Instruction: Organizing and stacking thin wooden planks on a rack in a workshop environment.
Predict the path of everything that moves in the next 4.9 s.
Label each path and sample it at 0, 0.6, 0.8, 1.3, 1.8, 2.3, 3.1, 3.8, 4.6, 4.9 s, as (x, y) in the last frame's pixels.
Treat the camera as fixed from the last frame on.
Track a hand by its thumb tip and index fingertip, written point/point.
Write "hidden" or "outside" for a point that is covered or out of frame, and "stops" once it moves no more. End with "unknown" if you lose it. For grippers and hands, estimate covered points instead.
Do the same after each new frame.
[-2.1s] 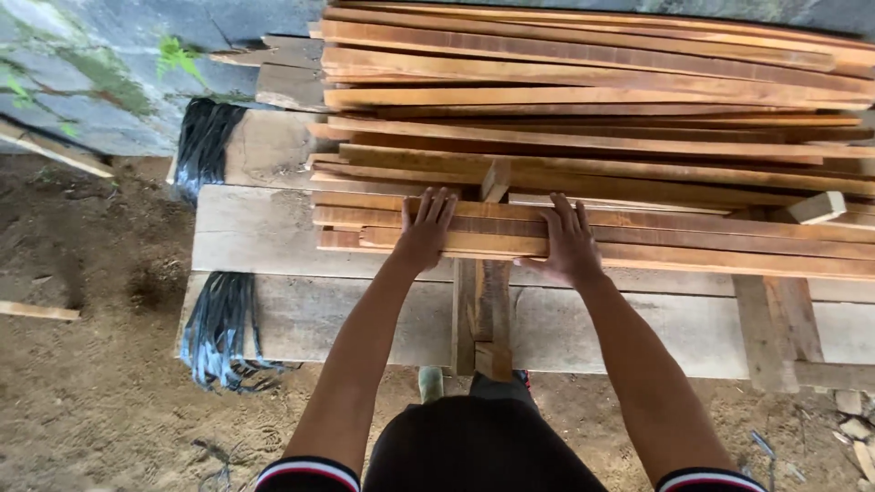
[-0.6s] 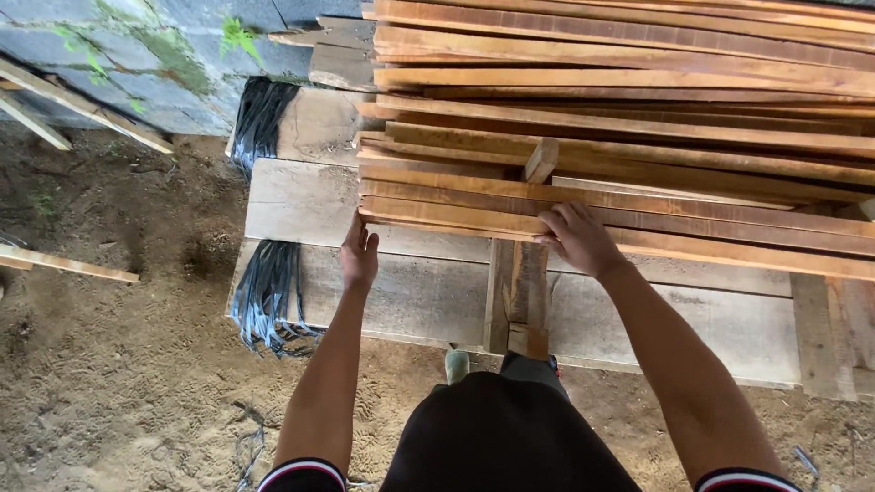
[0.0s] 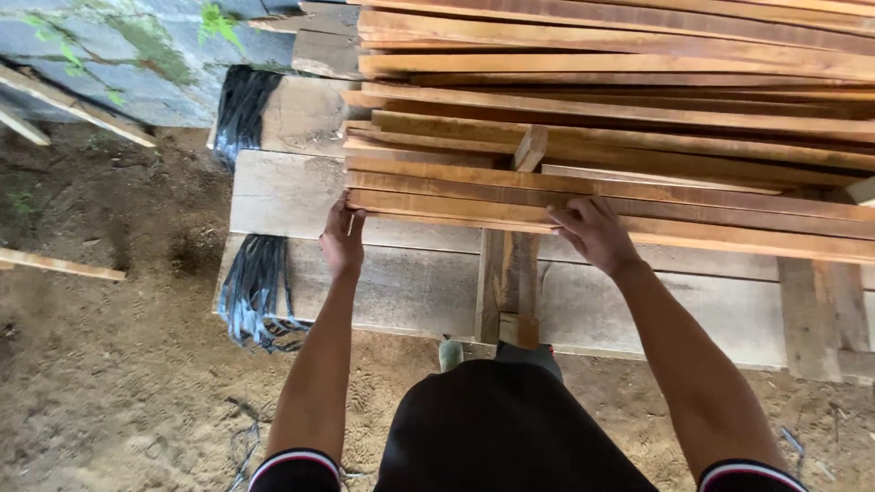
left hand: (366, 210)/(345, 192) (343, 200)/(342, 191) (339, 196)/(347, 198) (345, 172)/(349, 178) (357, 191)/(361, 195) (375, 195)/(370, 201) (357, 191)/(360, 192) (359, 199)/(365, 201) (357, 185)/(366, 193) (368, 186)/(374, 196)
right hand: (558, 230)/(549, 214) (556, 236)/(550, 209) (554, 231)/(554, 206) (533, 206)/(536, 179) (561, 212)/(564, 190) (583, 216)/(584, 192) (572, 216)/(568, 194) (563, 218)/(562, 195) (545, 217)/(542, 196) (534, 234)/(532, 202)

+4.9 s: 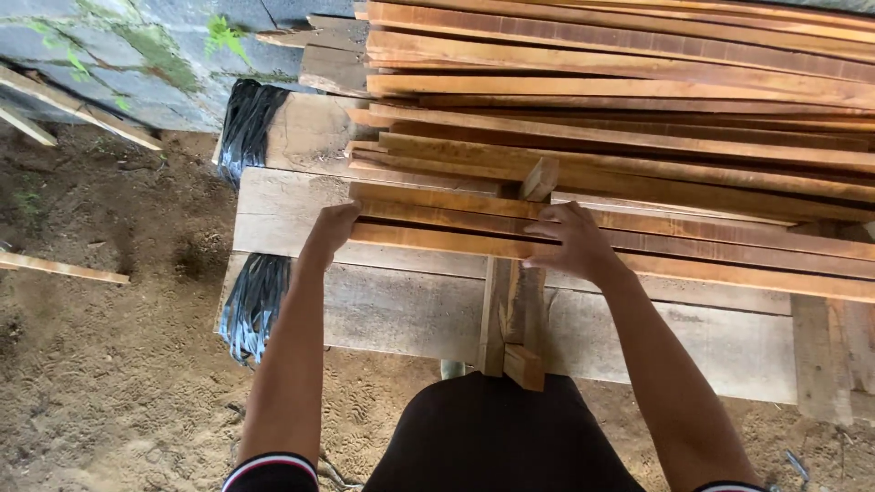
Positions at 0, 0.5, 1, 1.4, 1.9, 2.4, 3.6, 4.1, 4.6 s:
left hand: (358, 207)/(364, 216) (355, 191)/(364, 203) (329, 191)/(363, 201) (354, 194)/(355, 203) (343, 193)/(354, 196) (343, 189)/(353, 202) (358, 184)/(363, 205) (356, 181)/(366, 200) (350, 184)/(357, 203)
right hand: (527, 264)/(525, 231) (530, 257)/(523, 236) (531, 256)/(525, 234) (528, 258)/(521, 237) (530, 239)/(528, 226) (551, 220)/(562, 211) (556, 218)/(581, 228) (544, 213)/(570, 221) (544, 218)/(569, 217)

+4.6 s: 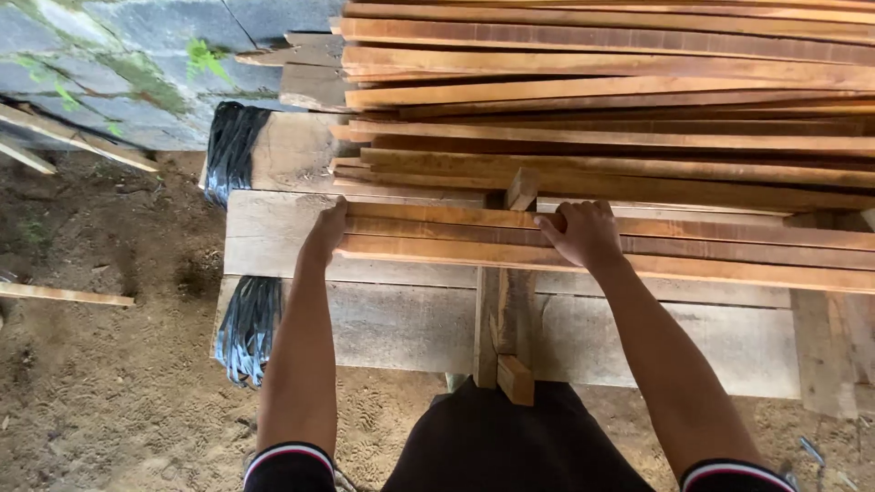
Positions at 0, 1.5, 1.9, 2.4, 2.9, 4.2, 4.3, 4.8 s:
stack of light orange wooden planks: (663, 268) (641, 263) (643, 266) (639, 262) (648, 257) stops
stack of reddish-brown wooden planks: (663, 247) (653, 238) (663, 244) (671, 242) (704, 243) (713, 245) stops
stack of orange wooden planks: (663, 228) (659, 220) (670, 228) (683, 225) (721, 226) (733, 229) stops
left hand: (342, 198)/(351, 216) (444, 222)/(438, 200) (477, 255)/(495, 233) (557, 271)/(569, 213) (566, 275)/(577, 203) (556, 270)/(575, 199) stops
right hand: (538, 224)/(564, 221) (577, 227)/(586, 213) (575, 224)/(587, 216) (583, 222)/(586, 208) (722, 283)/(730, 213) (777, 287)/(769, 214) (799, 288)/(774, 217) (801, 282)/(769, 216)

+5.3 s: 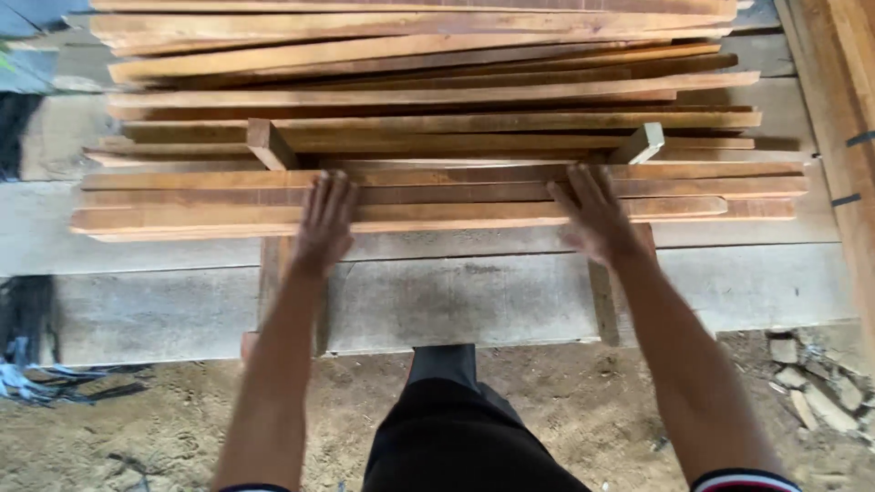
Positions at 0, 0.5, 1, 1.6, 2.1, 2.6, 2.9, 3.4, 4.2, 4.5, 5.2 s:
stack of light orange wooden planks: (440, 215) (442, 206) (447, 232) (463, 277) (466, 275) (464, 289) (466, 301) (466, 332) (465, 305) (466, 296) (446, 297)
stack of reddish-brown wooden planks: (440, 194) (439, 197) (443, 203) (460, 191) stops
left hand: (343, 224)/(351, 182) (344, 213)/(360, 189) (342, 220)/(356, 196) (353, 260)/(360, 244) (365, 276)/(365, 254) (364, 284)/(362, 265) (361, 297)/(360, 285) (391, 313)/(365, 295) (374, 275)/(366, 286) (421, 267)/(407, 265) (359, 272)/(369, 264)
right hand: (561, 231)/(549, 184) (561, 228)/(551, 189) (568, 232)/(557, 189) (571, 264)/(563, 230) (579, 277)/(575, 250) (580, 288)/(579, 260) (583, 293)/(578, 268) (556, 302)/(572, 287) (550, 275)/(549, 275) (450, 269)/(459, 271) (558, 267)/(555, 261)

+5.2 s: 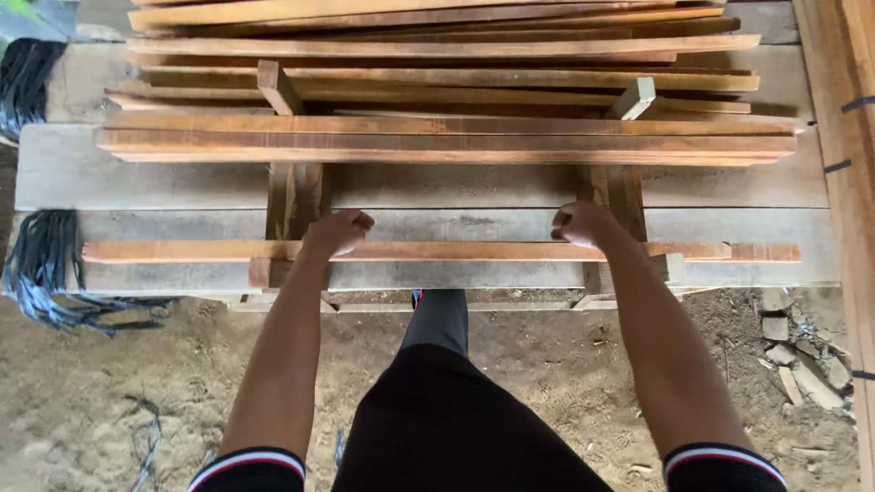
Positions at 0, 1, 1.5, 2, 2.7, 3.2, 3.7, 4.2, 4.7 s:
stack of reddish-brown wooden planks: (448, 142) (448, 142) (448, 142) (448, 142) (457, 154) (449, 154) (444, 159) (445, 170) (439, 208)
left hand: (361, 234)/(372, 228) (348, 231)/(351, 239) (354, 240)/(345, 239) (369, 181)/(363, 187) (344, 154)/(343, 163) (339, 156)/(320, 175) (362, 165)/(345, 176) (363, 172)/(344, 179) (361, 201)/(345, 205)
right hand: (559, 235)/(556, 229) (559, 214)/(576, 237) (557, 233)/(565, 236) (566, 181)/(569, 187) (588, 140)/(572, 167) (598, 161)/(600, 182) (549, 170)/(559, 180) (548, 172)/(558, 176) (544, 201)/(553, 205)

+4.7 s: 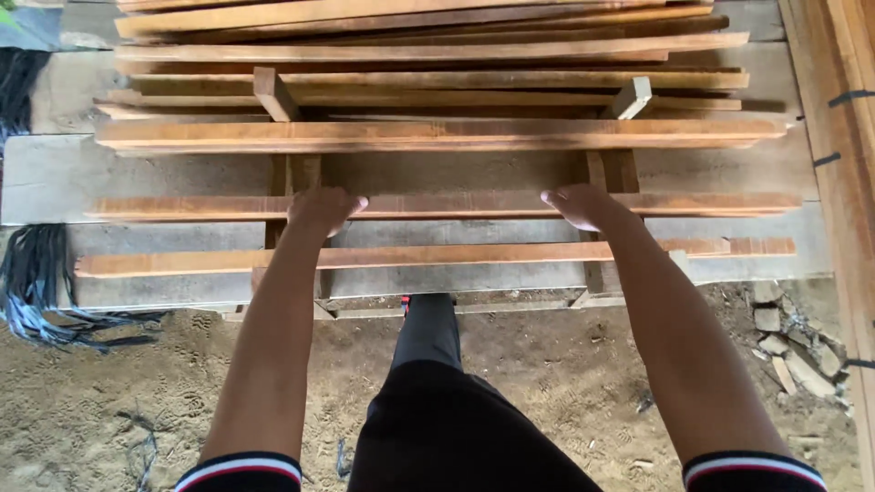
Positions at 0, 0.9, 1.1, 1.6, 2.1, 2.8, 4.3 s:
stack of light orange wooden planks: (440, 254) (452, 258) (452, 260) (453, 245) (454, 254) (450, 259) (465, 259)
stack of reddish-brown wooden planks: (446, 205) (452, 237) (454, 240) (453, 226) (455, 236) (450, 240) (466, 240)
left hand: (363, 201)/(347, 206) (365, 277)/(341, 242) (365, 275)/(343, 237) (383, 217)/(363, 243) (379, 220)/(361, 244) (368, 225)/(360, 230) (383, 231)/(373, 244)
right hand: (546, 196)/(554, 201) (548, 272)/(560, 229) (549, 270)/(560, 231) (547, 255)/(556, 213) (533, 236)/(548, 224) (520, 223)/(535, 235) (548, 218)/(554, 234)

